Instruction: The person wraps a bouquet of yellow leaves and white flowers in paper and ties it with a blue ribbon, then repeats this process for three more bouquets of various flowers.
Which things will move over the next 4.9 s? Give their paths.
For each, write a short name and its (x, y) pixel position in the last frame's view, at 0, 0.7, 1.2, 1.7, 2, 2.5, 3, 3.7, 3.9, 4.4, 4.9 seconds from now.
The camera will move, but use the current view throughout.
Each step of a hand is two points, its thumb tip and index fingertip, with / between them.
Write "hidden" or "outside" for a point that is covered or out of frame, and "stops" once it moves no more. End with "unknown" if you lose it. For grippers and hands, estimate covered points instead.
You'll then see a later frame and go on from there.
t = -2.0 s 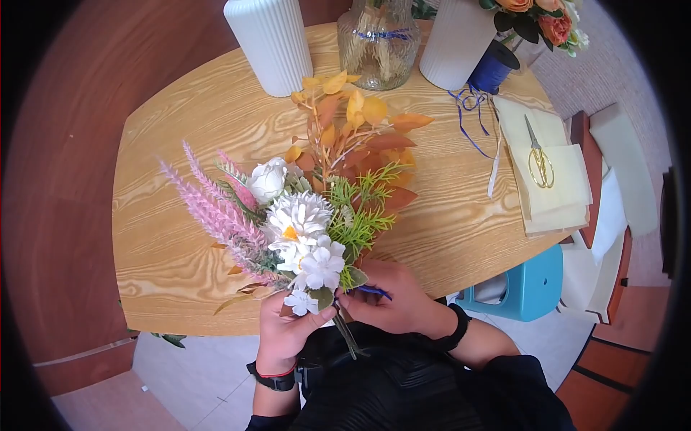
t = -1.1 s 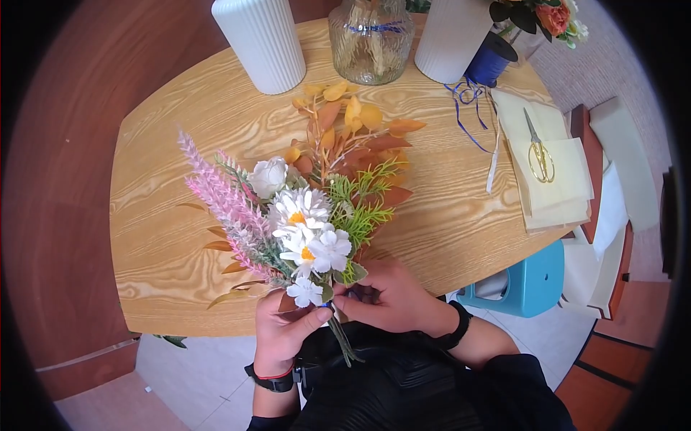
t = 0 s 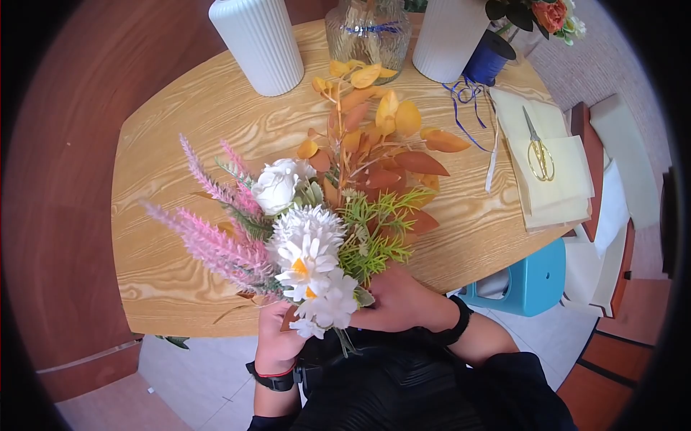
bouquet of white and pink flowers with yellow leaves: (318, 213) (306, 213) (297, 209) (301, 209) (295, 211) (259, 220) (294, 211) (295, 213) (293, 213) (305, 217) (299, 223)
piece of blue ribbon: hidden (332, 314) (328, 306) (334, 307) (333, 305) (332, 301) (335, 301) (344, 303) (343, 302) (349, 307) (350, 317)
left hand: (328, 323)/(310, 286) (327, 323)/(313, 278) (317, 316)/(304, 274) (321, 317)/(309, 275) (322, 313)/(304, 274) (316, 313)/(304, 273) (319, 315)/(309, 281) (333, 317)/(322, 283) (332, 318)/(322, 283) (338, 321)/(325, 283) (337, 323)/(320, 284)
right hand: (342, 309)/(339, 290) (345, 316)/(354, 305) (347, 292)/(360, 297) (343, 289)/(340, 284) (343, 308)/(341, 301) (348, 297)/(337, 290) (341, 309)/(336, 295) (346, 312)/(343, 295) (348, 311)/(344, 295) (349, 312)/(349, 297) (349, 317)/(351, 300)

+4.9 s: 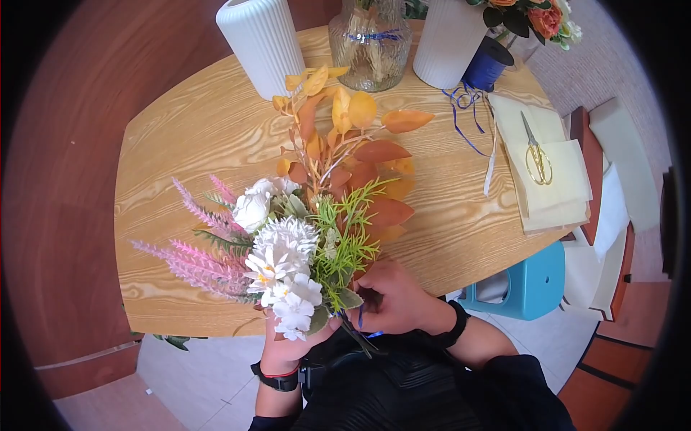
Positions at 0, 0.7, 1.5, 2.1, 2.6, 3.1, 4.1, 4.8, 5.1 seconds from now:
bouquet of white and pink flowers with yellow leaves: (301, 224) (281, 220) (295, 216) (301, 216) (311, 219) (311, 219) (299, 218) stops
piece of blue ribbon: (351, 316) (334, 304) (335, 308) (337, 310) (341, 313) (341, 314) (335, 312) stops

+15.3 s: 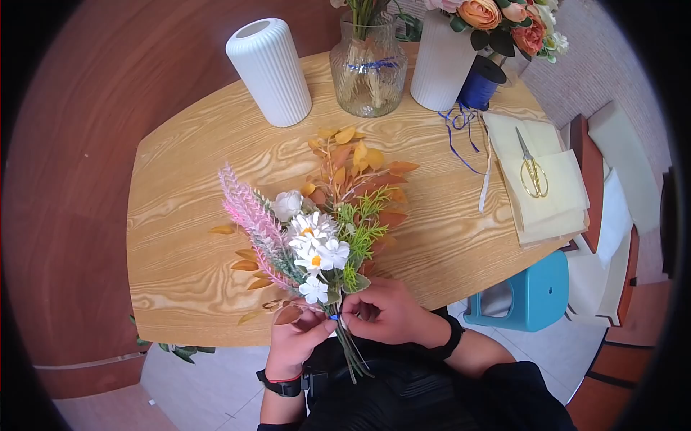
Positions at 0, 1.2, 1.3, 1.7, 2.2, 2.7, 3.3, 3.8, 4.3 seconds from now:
bouquet of white and pink flowers with yellow leaves: (316, 232) (317, 230) (317, 230) (318, 230) (318, 229) (320, 230) (319, 236) (287, 241) (282, 243)
left hand: (332, 323)/(325, 312) (333, 323)/(318, 307) (333, 325)/(319, 308) (332, 323)/(317, 306) (329, 326)/(318, 304) (330, 329)/(320, 304) (332, 327)/(322, 297) stops

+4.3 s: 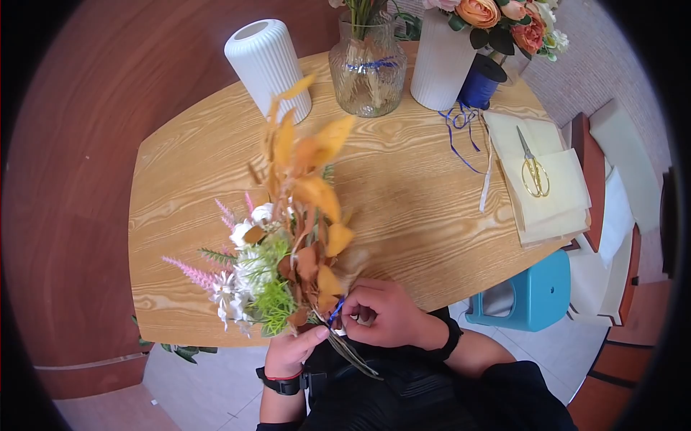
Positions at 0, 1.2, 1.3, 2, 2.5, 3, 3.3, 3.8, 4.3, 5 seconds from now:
bouquet of white and pink flowers with yellow leaves: (282, 244) (253, 246) (252, 247) (258, 245) (261, 244) (263, 244) (264, 243) (266, 242) stops

